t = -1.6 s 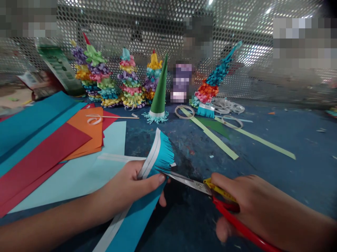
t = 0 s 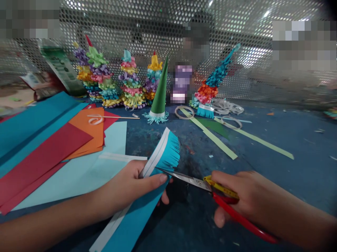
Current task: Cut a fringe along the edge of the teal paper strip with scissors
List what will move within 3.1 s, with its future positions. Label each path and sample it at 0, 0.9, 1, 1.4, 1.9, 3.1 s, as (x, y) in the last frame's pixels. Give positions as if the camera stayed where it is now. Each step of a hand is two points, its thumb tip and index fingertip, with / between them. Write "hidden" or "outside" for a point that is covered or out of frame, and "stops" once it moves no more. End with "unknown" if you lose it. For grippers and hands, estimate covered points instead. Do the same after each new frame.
teal paper strip with white edge: (144, 196) (141, 189) (141, 190) (141, 189) (141, 190) (143, 195)
left hand: (173, 175)/(167, 190) (163, 164)/(162, 187) (164, 166)/(163, 190) (165, 167)/(162, 193) (168, 169)/(161, 192) (174, 175)/(167, 188)
right hand: (210, 213)/(221, 205) (210, 215)/(222, 208) (213, 212)/(221, 208) (218, 214)/(220, 212) (221, 219)/(223, 213) (216, 212)/(221, 214)

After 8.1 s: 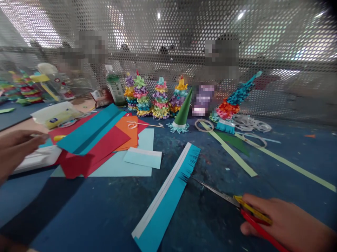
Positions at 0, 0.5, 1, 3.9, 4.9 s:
teal paper strip with white edge: (168, 193) (168, 193) (168, 193) (180, 186) (173, 186)
scissors with red and yellow handles: (239, 205) (241, 206) (246, 206) (272, 233) outside
right hand: (234, 224)/(240, 218) (234, 223)/(241, 221) (238, 224)/(254, 227) outside outside

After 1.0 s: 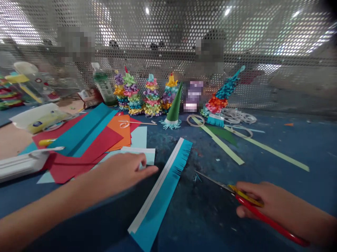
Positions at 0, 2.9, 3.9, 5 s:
teal paper strip with white edge: (163, 189) (174, 180) (166, 180) (168, 190)
scissors with red and yellow handles: (234, 192) (256, 213) (257, 231) (249, 229)
left hand: (154, 163)/(142, 165) (199, 165)/(197, 162) (203, 166)/(189, 168) (206, 174)/(197, 177)
right hand: (228, 208)/(242, 210) (247, 234)/(260, 235) (241, 247)/(253, 250) (234, 248)/outside

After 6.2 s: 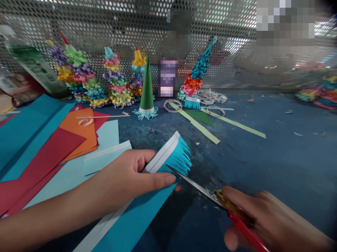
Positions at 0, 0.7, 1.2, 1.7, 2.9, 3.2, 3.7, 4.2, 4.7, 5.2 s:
teal paper strip with white edge: (145, 198) (142, 194) (144, 192) (144, 192) (143, 194) (141, 192) (140, 193) (140, 193) (142, 197) (141, 194)
scissors with red and yellow handles: (225, 206) (227, 208) (225, 207) (224, 206) (219, 203) (222, 210) (219, 207) (220, 206) (218, 206) (223, 213)
left hand: (186, 180)/(181, 182) (180, 168)/(174, 184) (186, 172)/(175, 185) (183, 177)/(175, 184) (180, 182)/(177, 186) (176, 183)/(173, 186) (178, 174)/(172, 183) (177, 176)/(173, 186) (181, 184)/(179, 193) (176, 181)/(171, 188)
right hand: (226, 243)/(221, 228) (216, 237)/(226, 224) (218, 229)/(232, 232) (216, 232)/(228, 230) (215, 222)/(221, 220) (212, 246)/(209, 212) (218, 227)/(224, 232) (219, 226)/(225, 227) (220, 226)/(224, 228) (218, 241)/(224, 225)

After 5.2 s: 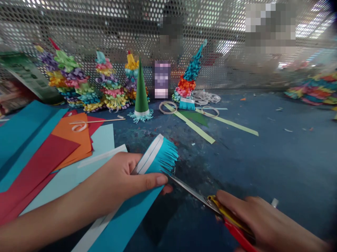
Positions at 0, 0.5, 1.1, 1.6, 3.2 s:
scissors with red and yellow handles: (220, 212) (218, 207) (214, 206) (216, 207) (209, 197)
right hand: (216, 241)/(221, 225) (214, 230)/(226, 234) (214, 231)/(213, 225) (212, 237)/(222, 222) (210, 217)/(215, 217)

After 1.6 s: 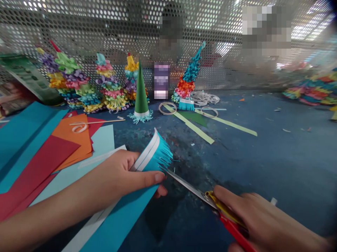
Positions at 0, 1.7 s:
scissors with red and yellow handles: (216, 206) (208, 197)
right hand: (211, 237)/(221, 221) (210, 217)/(214, 216)

